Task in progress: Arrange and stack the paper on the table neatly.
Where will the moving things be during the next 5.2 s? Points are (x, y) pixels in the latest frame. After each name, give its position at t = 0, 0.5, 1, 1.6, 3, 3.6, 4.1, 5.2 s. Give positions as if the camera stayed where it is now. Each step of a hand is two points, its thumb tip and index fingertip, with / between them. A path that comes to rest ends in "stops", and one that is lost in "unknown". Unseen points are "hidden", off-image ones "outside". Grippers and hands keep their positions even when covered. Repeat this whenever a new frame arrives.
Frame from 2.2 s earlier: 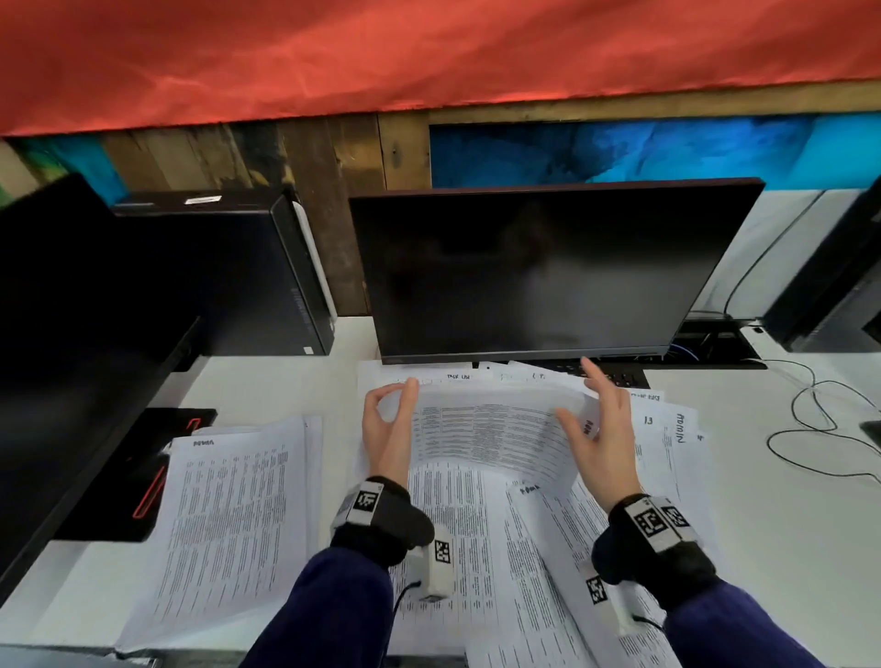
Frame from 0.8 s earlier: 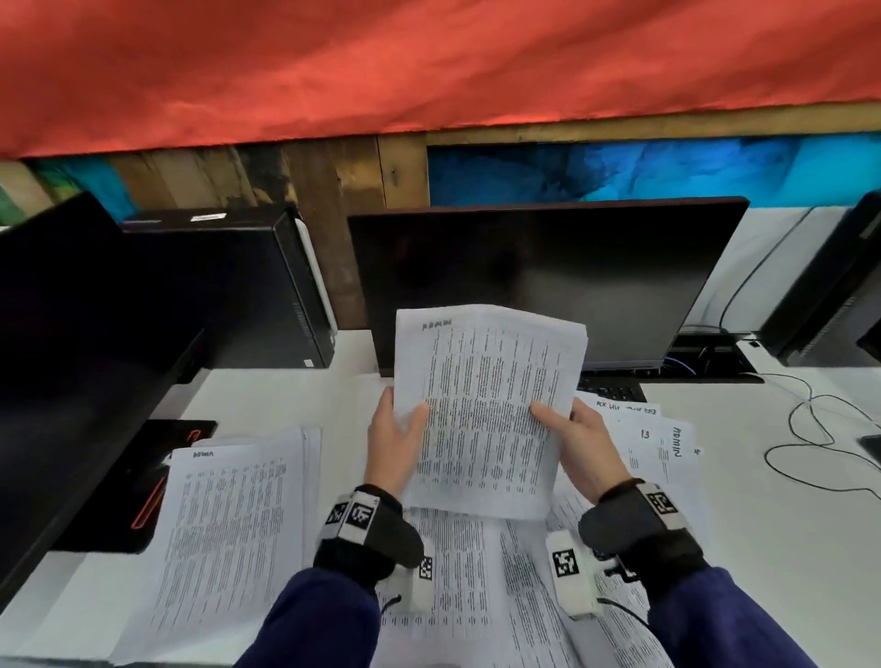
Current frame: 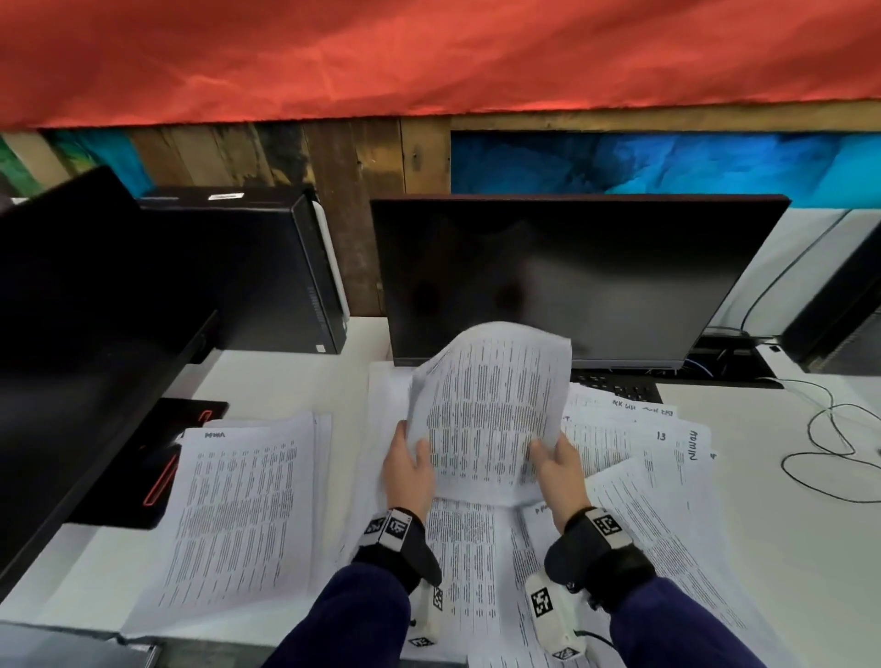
bundle of printed sheets headed Admin: (489, 413) (313, 450) (253, 505) (240, 512) stops
bundle of printed sheets headed Task List: (468, 565) (468, 565) (468, 565) (380, 539) (603, 552) (602, 539) (639, 454) (545, 526)
left hand: (422, 440)/(413, 420) (255, 494)/(256, 474) (199, 510)/(178, 484) (362, 503)/(341, 489) (481, 527)/(448, 492) (506, 506)/(473, 482) (560, 500)/(575, 461) (426, 497)/(404, 452)
right hand: (533, 444)/(525, 433) (468, 527)/(487, 498) (481, 521)/(491, 495) (477, 525)/(482, 517) (619, 527)/(660, 515) (609, 524)/(644, 513) (633, 524)/(637, 527) (524, 504)/(540, 498)

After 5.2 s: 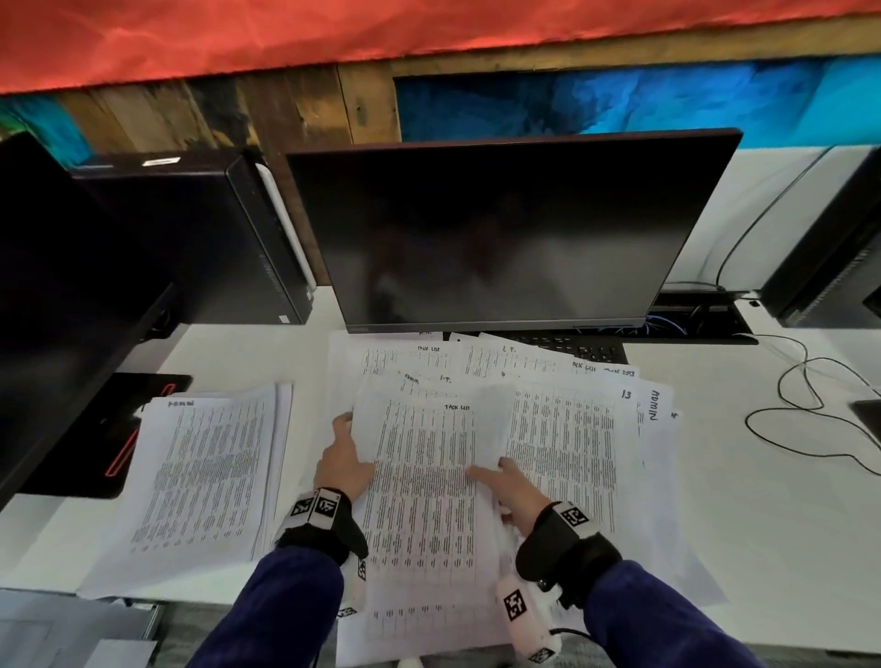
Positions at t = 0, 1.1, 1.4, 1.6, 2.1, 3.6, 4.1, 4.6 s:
bundle of printed sheets headed Task List: (424, 485) (535, 477) (536, 481) (533, 453) (514, 342) (514, 362) (498, 374) (488, 403)
left hand: (374, 462)/(354, 418) (473, 460)/(449, 433) (491, 461)/(456, 439) (484, 434)/(477, 402) (458, 355)/(435, 323) (488, 316)/(499, 317) (421, 351)/(392, 332) (408, 338)/(405, 355)
right hand: (471, 466)/(493, 460) (609, 450)/(622, 460) (585, 475)/(600, 461) (587, 472)/(605, 456) (571, 365)/(561, 345) (545, 326)/(537, 302) (577, 378)/(571, 363) (564, 391)/(566, 345)

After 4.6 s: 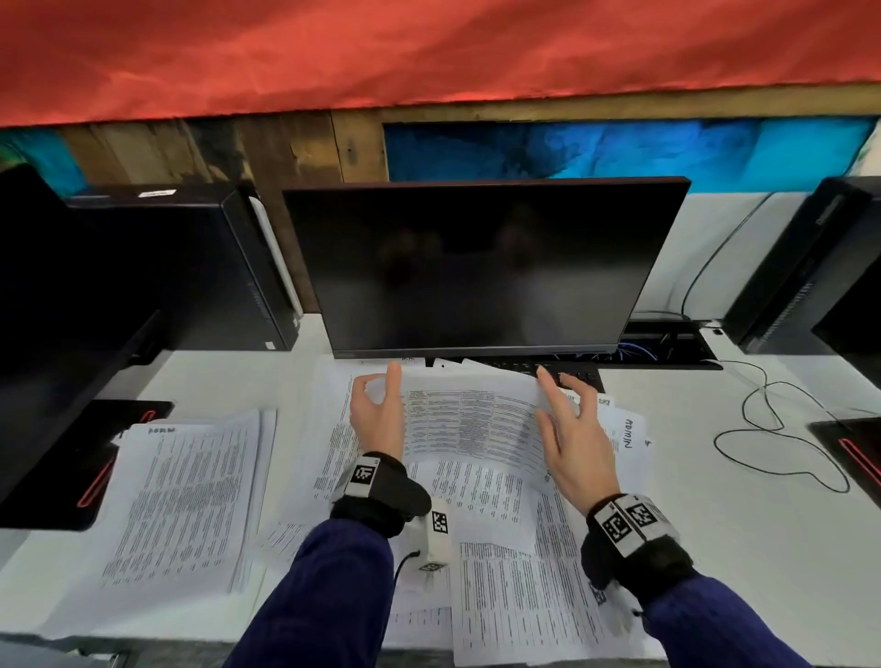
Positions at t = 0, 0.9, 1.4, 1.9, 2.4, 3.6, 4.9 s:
bundle of printed sheets headed Task List: (471, 424) (488, 386) (457, 393) (448, 413) (245, 434) (174, 503) (174, 503)
bundle of printed sheets headed Task List: (333, 443) (333, 443) (333, 443) (333, 443) (333, 443) (320, 447) (357, 498)
left hand: (394, 361)/(392, 377) (451, 364)/(456, 355) (402, 397)/(384, 375) (392, 449)/(376, 430) (190, 485)/(193, 468) (307, 465)/(311, 450) (304, 489)/(296, 474)
right hand: (542, 412)/(543, 368) (568, 420)/(620, 394) (488, 409)/(487, 382) (489, 440)/(483, 430) (432, 477)/(431, 503) (401, 493)/(397, 476) (550, 540)/(600, 518)

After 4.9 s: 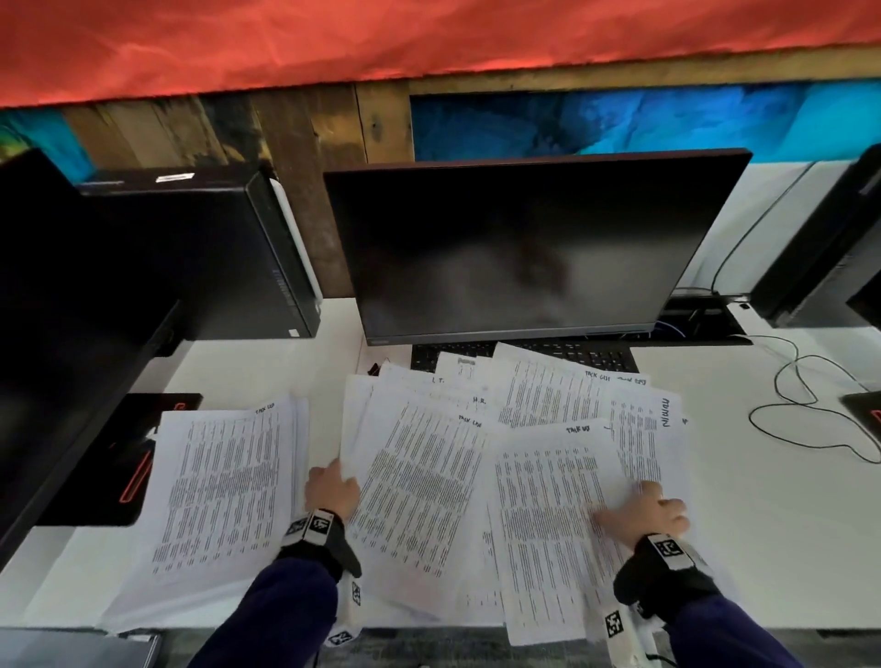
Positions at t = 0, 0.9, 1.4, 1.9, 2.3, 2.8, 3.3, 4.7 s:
bundle of printed sheets headed Task List: (420, 489) (449, 459) (455, 449) (463, 450) (481, 498) (452, 479) (454, 350) (465, 383)
left hand: (348, 478)/(336, 462) (406, 485)/(388, 477) (408, 477)/(398, 460) (427, 485)/(425, 461) (407, 483)/(383, 472) (400, 486)/(375, 481) (408, 373)/(397, 361) (400, 364)/(381, 347)

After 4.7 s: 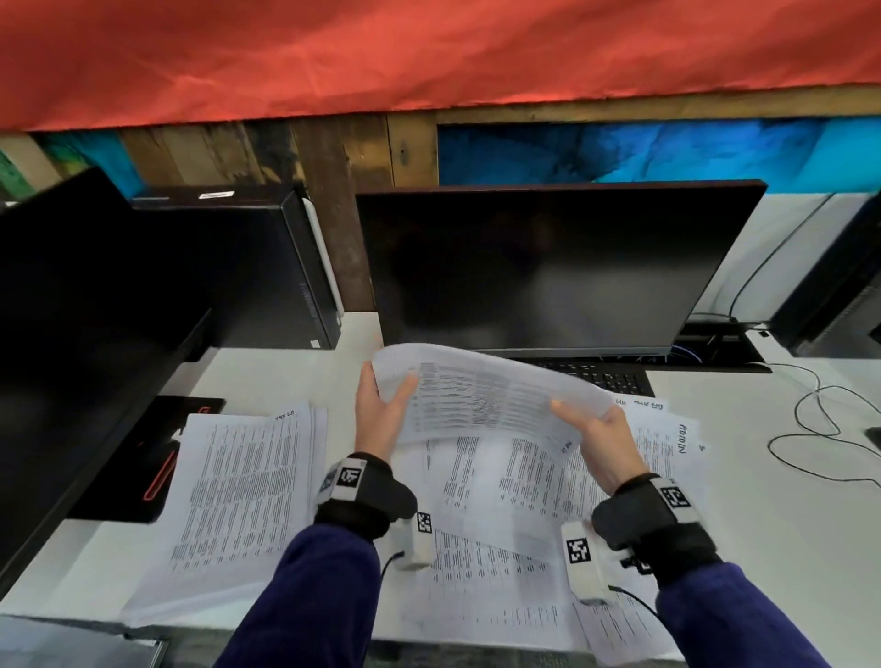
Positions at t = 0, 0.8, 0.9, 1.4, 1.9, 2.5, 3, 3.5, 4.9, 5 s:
bundle of printed sheets headed Task List: (482, 397) (489, 416) (495, 418) (438, 401) (254, 494) (238, 498) stops
thick bundle of assorted printed sheets: (530, 482) (530, 482) (530, 482) (530, 482) (530, 482) (496, 474) (513, 460) (554, 471) (510, 457) (532, 453)
left hand: (419, 376)/(402, 359) (415, 369)/(415, 373) (469, 385)/(451, 383) (362, 400)/(366, 384) (187, 533)/(190, 527) (350, 469)/(347, 454) (433, 490)/(429, 485) (470, 483)/(454, 472) (429, 475)/(416, 453) (449, 463)/(432, 439)
right hand: (548, 404)/(550, 393) (571, 420)/(552, 391) (567, 419)/(553, 396) (550, 430)/(574, 410) (499, 516)/(509, 490) (464, 534)/(477, 501) (564, 492)/(597, 497) (640, 514)/(670, 511) (535, 504)/(530, 492) (559, 487)/(562, 486)

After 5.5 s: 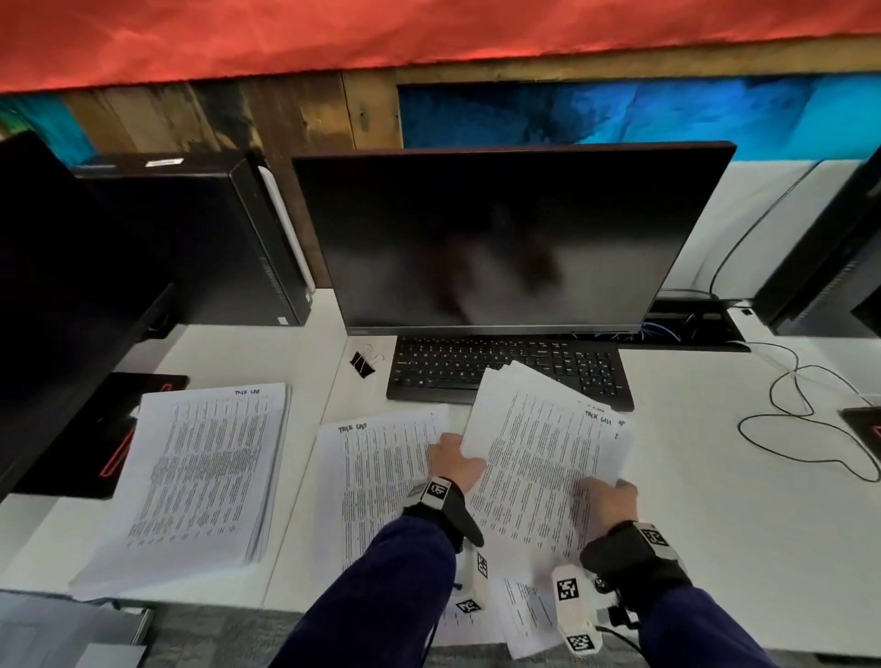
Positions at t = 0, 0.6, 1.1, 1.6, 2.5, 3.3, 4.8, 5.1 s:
thick bundle of assorted printed sheets: (540, 466) (445, 444) (399, 481) (486, 460) (443, 471) (440, 332) (478, 397) (466, 408)
left hand: (479, 463)/(462, 440) (378, 459)/(357, 432) (336, 515)/(308, 508) (352, 494)/(323, 501) (383, 487)/(361, 488) (397, 391)/(366, 365) (396, 351)/(367, 339) (406, 382)/(381, 362)
right hand: (571, 482)/(595, 489) (576, 443)/(573, 442) (441, 492)/(470, 481) (537, 476)/(544, 474) (486, 484)/(508, 479) (492, 391)/(491, 356) (548, 378)/(541, 363) (532, 406)/(545, 380)

